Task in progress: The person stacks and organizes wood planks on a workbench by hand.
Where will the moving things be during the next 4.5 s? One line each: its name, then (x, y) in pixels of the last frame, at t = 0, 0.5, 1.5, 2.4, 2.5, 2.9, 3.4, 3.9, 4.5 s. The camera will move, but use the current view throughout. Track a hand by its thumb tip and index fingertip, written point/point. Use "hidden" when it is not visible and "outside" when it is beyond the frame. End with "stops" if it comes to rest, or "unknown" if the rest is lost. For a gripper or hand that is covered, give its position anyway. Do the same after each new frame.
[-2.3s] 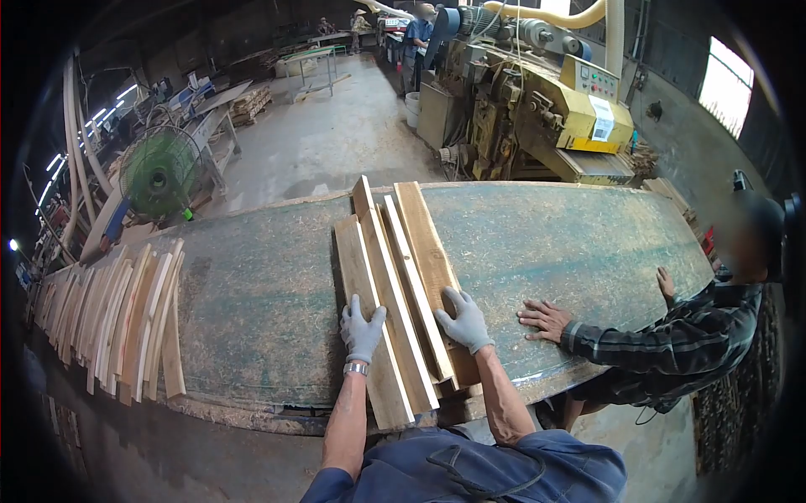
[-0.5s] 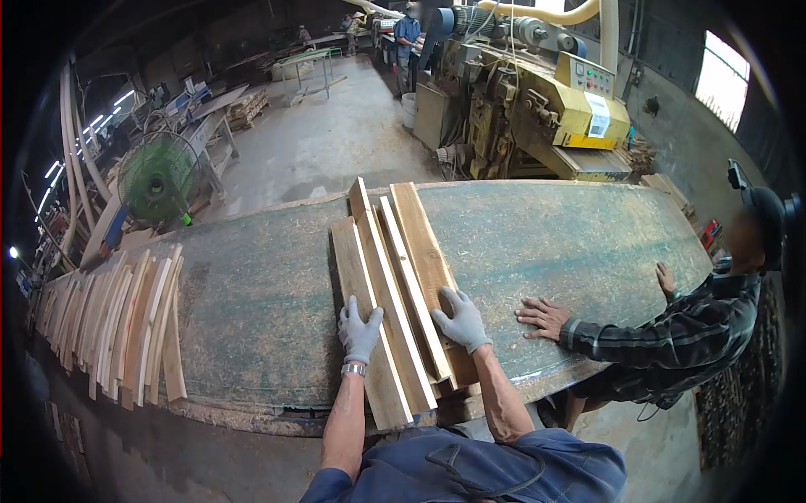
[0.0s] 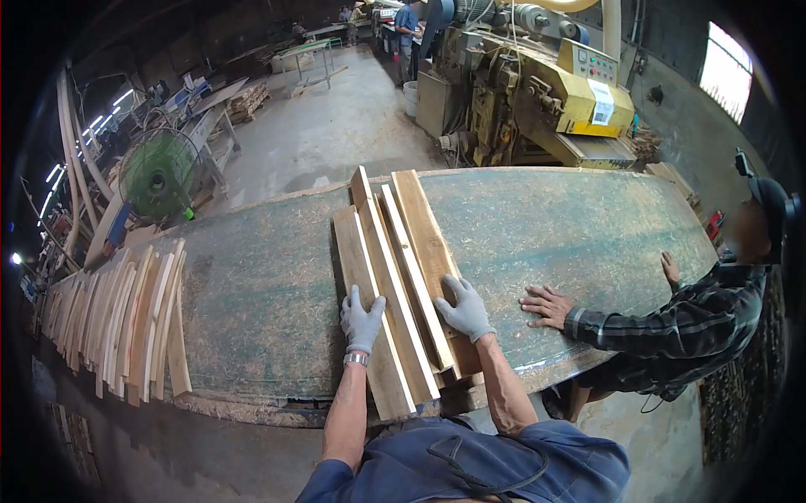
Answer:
left hand: (382, 299)/(353, 286) (382, 300)/(352, 287) (384, 301)/(352, 289) (446, 142)/(409, 102) (461, 101)/(423, 71) (441, 260)/(420, 237) (441, 256)/(421, 236) (429, 254)/(418, 238) (416, 260)/(398, 240)
right hand: (438, 300)/(447, 277) (439, 300)/(447, 278) (441, 302)/(446, 280) (441, 299)/(451, 277) (441, 299)/(450, 278) (441, 301)/(450, 279) (440, 304)/(451, 279) (435, 308)/(459, 282) (558, 263)/(560, 264)

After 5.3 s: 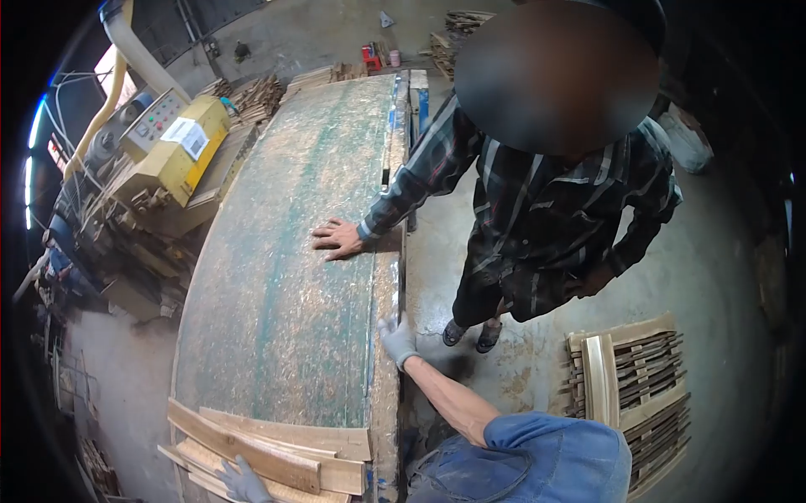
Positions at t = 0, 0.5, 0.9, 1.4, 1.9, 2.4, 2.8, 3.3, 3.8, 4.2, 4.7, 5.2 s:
left hand: (238, 458)/(223, 462) (241, 455)/(219, 452) (245, 428)/(226, 422) stops
right hand: (378, 323)/(400, 310) (376, 310)/(405, 292) (380, 305)/(406, 287) (381, 302)/(407, 285) (384, 298)/(410, 281) (384, 299)/(410, 283) (382, 300)/(408, 283) (382, 298)/(401, 283) (381, 309)/(410, 292) stops

